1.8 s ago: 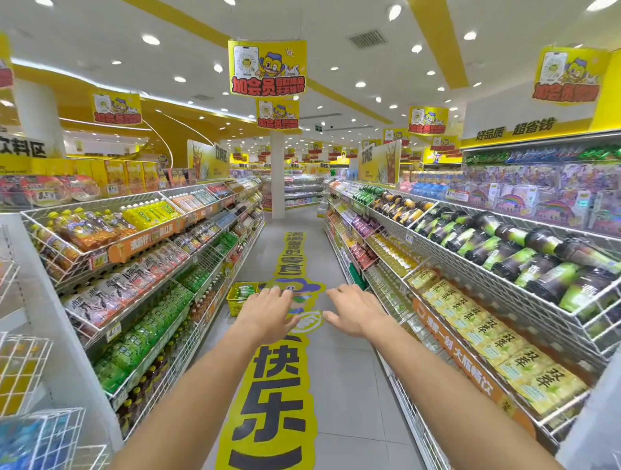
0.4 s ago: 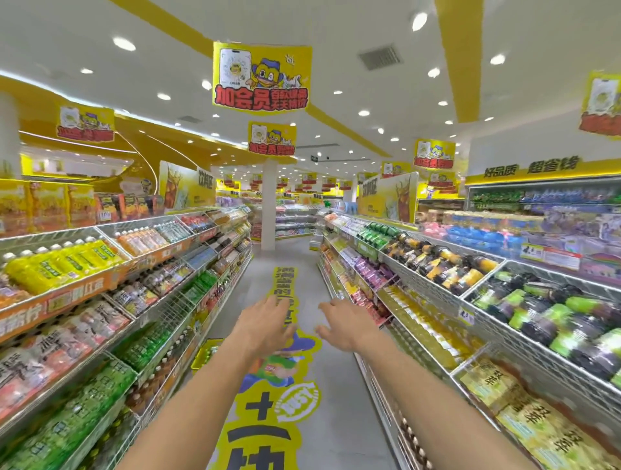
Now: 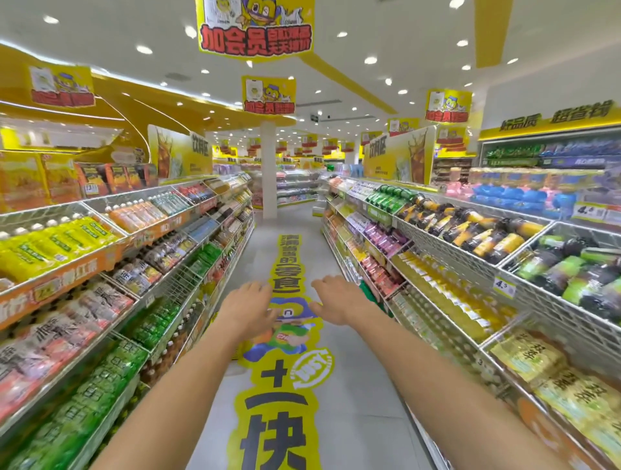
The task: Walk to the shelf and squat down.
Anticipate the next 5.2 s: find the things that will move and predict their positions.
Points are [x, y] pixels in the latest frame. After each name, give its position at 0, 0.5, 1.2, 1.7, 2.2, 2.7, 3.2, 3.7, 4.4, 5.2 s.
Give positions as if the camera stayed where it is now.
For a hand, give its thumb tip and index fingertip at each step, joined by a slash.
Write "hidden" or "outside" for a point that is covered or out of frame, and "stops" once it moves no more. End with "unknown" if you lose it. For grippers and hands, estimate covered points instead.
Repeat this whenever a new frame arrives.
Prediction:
left hand: [280, 307]/[268, 290] [270, 265]/[261, 257] [285, 240]/[278, 235] [293, 216]/[288, 213] [291, 213]/[287, 211] [275, 207]/[270, 206] [260, 201]/[254, 201] [240, 211]/[234, 211] [231, 233]/[225, 236] [223, 260]/[216, 264]
right hand: [310, 302]/[318, 285] [291, 263]/[298, 256] [295, 242]/[300, 237] [300, 220]/[305, 217] [298, 215]/[301, 212] [284, 209]/[284, 207] [265, 206]/[266, 204] [242, 211]/[240, 211] [231, 233]/[226, 234] [225, 260]/[220, 262]

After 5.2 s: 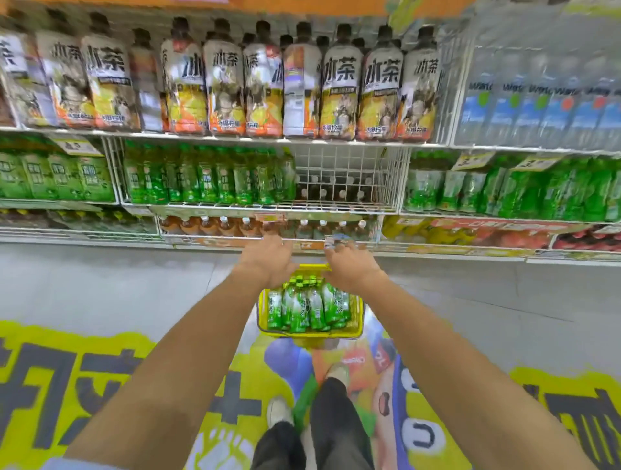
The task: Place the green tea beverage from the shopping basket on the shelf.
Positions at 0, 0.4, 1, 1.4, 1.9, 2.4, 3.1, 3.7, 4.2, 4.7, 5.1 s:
green tea bottle with lime cap: [299, 309] [299, 309] [299, 309] [299, 309] [298, 312] [299, 308] [304, 245] [301, 216] [299, 200] [301, 197] [299, 185]
green tea bottle with lime cap: [331, 303] [331, 303] [331, 303] [331, 303] [331, 304] [330, 304] [322, 246] [322, 214] [319, 197] [320, 191] [318, 184]
left hand: [297, 262]/[286, 244] [301, 284]/[291, 273] [294, 297]/[285, 293] [302, 291]/[291, 286] [306, 297]/[295, 294] [308, 298]/[298, 282] [309, 240]/[299, 223] [313, 205]/[299, 181] [312, 190]/[295, 167] [309, 181]/[305, 169] [306, 166]/[301, 156]
right hand: [324, 269]/[331, 251] [325, 294]/[330, 280] [324, 300]/[333, 297] [327, 290]/[337, 287] [320, 293]/[334, 294] [321, 294]/[334, 293] [315, 242]/[324, 229] [312, 205]/[328, 180] [311, 185]/[332, 167] [316, 177]/[324, 165] [311, 171]/[321, 164]

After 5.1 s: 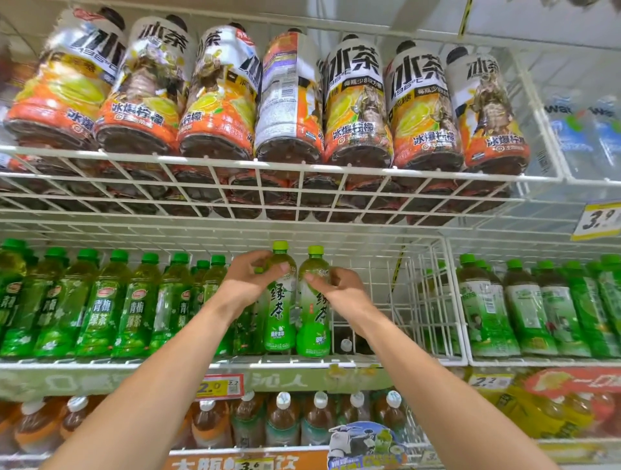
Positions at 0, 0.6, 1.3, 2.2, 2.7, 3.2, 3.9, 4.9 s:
green tea bottle with lime cap: [278, 298] [278, 307] [282, 309] [281, 311] [284, 316] stops
green tea bottle with lime cap: [313, 302] [304, 307] [308, 307] [307, 309] [307, 318] stops
left hand: [292, 264]/[283, 253] [292, 280]/[288, 279] [291, 282]/[275, 291] [283, 287]/[277, 290] [285, 295]/[279, 280] [309, 321]/[290, 291] [285, 428]/[269, 376] outside
right hand: [301, 273]/[315, 271] [298, 292]/[302, 294] [298, 290]/[316, 299] [296, 290]/[313, 299] [298, 290]/[304, 288] [317, 324]/[326, 292] [298, 421]/[308, 370] outside

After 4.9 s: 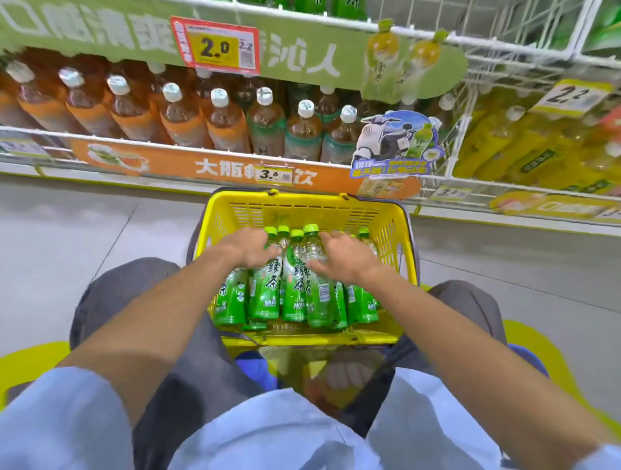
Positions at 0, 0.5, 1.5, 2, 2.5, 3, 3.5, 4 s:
green tea bottle with lime cap: [266, 277] [265, 276] [298, 200] outside outside outside outside outside
green tea bottle with lime cap: [317, 278] [318, 275] [340, 206] outside outside outside outside outside
left hand: [282, 246]/[257, 254] [284, 253]/[263, 247] [305, 190]/[300, 162] outside outside outside outside outside
right hand: [306, 261]/[326, 245] [303, 262]/[322, 232] [335, 202]/[341, 165] outside outside outside outside outside

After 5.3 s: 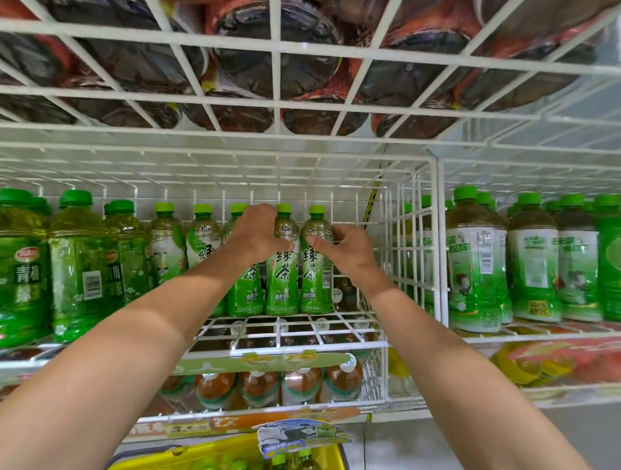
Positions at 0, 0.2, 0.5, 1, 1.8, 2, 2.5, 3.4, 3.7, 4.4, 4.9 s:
green tea bottle with lime cap: [282, 262] [281, 260] [282, 261] [278, 278] stops
left hand: [295, 248]/[276, 233] [293, 246]/[274, 231] [291, 247]/[275, 234] [283, 232]/[265, 206] [243, 353]/[212, 274] [216, 422]/[180, 339] outside outside outside outside outside
right hand: [305, 239]/[316, 236] [307, 238]/[316, 235] [305, 240]/[316, 239] [311, 238]/[323, 239] [275, 356]/[298, 275] [247, 425]/[272, 314] outside/[149, 427] outside outside outside outside

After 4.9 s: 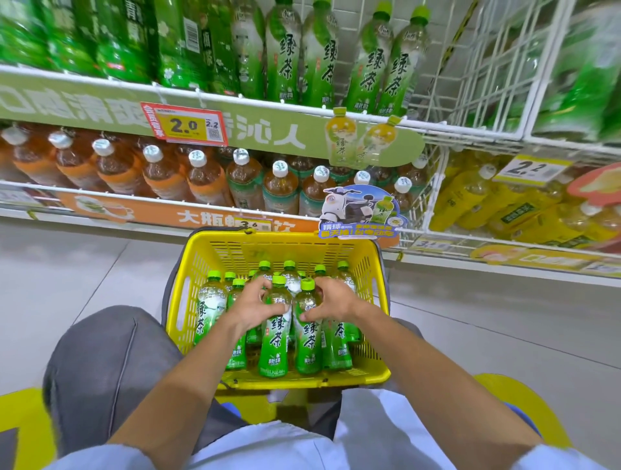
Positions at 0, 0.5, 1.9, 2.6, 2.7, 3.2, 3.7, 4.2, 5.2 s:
green tea bottle with lime cap: [276, 328] [278, 325] [415, 38] [391, 57] [387, 57] [384, 63] [385, 65] [386, 62] [402, 47]
green tea bottle with lime cap: [308, 328] [310, 327] [470, 33] [431, 75] [430, 74] [430, 79] [433, 78] [432, 80] [453, 70]
left hand: [290, 311]/[278, 289] [295, 317]/[271, 279] [460, 2]/outside [421, 11]/[404, 16] [415, 12]/[397, 20] [411, 16]/[385, 26] [410, 20]/[389, 30] [409, 22]/[381, 23] outside
right hand: [300, 318]/[313, 291] [299, 319]/[321, 283] outside [426, 31]/[438, 25] [423, 30]/[440, 22] [425, 39]/[442, 26] [431, 37]/[438, 42] [431, 39]/[438, 44] [414, 3]/[429, 13]

